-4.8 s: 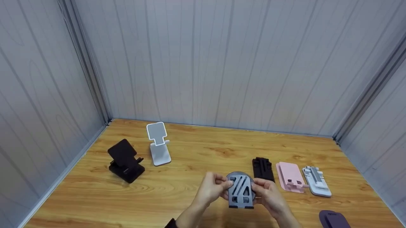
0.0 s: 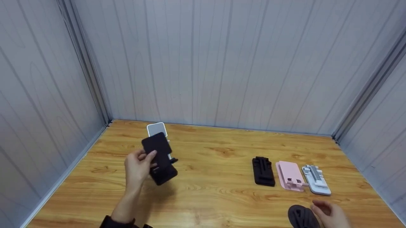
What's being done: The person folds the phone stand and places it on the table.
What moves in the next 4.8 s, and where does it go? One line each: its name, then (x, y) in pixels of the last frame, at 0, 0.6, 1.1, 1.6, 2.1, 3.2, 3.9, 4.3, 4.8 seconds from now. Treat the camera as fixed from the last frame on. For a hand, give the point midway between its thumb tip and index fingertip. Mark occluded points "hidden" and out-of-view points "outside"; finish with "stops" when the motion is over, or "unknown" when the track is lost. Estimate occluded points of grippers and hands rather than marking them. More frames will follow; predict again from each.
black folding phone stand: (160, 159) (199, 168) (225, 172) (232, 173) stops
left hand: (151, 150) (192, 158) (217, 161) (226, 163) (227, 164) (229, 161) (228, 161) stops

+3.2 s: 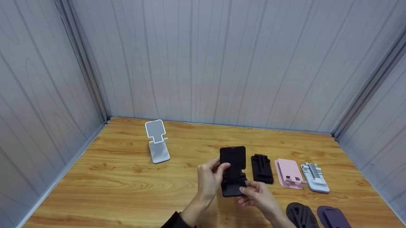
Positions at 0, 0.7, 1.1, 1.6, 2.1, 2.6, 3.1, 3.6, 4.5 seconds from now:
left hand: (228, 159) (226, 159) (225, 157) (224, 157) (225, 151) (227, 147) (225, 154) (226, 162) (231, 175)
right hand: (235, 187) (237, 189) (236, 189) (236, 189) (237, 187) (236, 186) (235, 187) (235, 186) (241, 182)

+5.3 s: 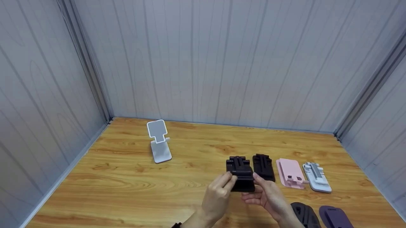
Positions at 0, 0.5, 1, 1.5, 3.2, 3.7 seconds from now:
black folding phone stand: (240, 173) (242, 170) (244, 167) (242, 168) (259, 201) (265, 207)
left hand: (231, 177) (234, 178) (232, 170) (231, 174) (185, 152) (155, 148)
right hand: (244, 176) (246, 176) (249, 175) (245, 176) (265, 199) (272, 208)

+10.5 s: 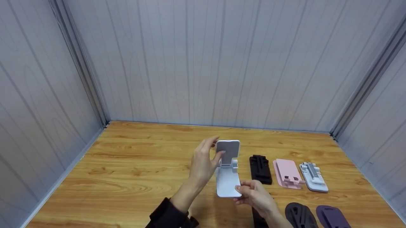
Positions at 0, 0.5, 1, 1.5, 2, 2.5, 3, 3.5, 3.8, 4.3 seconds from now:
white folding phone stand: (228, 168) (228, 169) (227, 171) (229, 173) (232, 175) (235, 173) stops
left hand: (219, 144) (219, 143) (217, 147) (217, 152) (222, 161) (226, 169) (227, 177) stops
right hand: (231, 187) (231, 187) (230, 189) (232, 187) (234, 184) (235, 181) (237, 179) (237, 179) (238, 175) (237, 174)

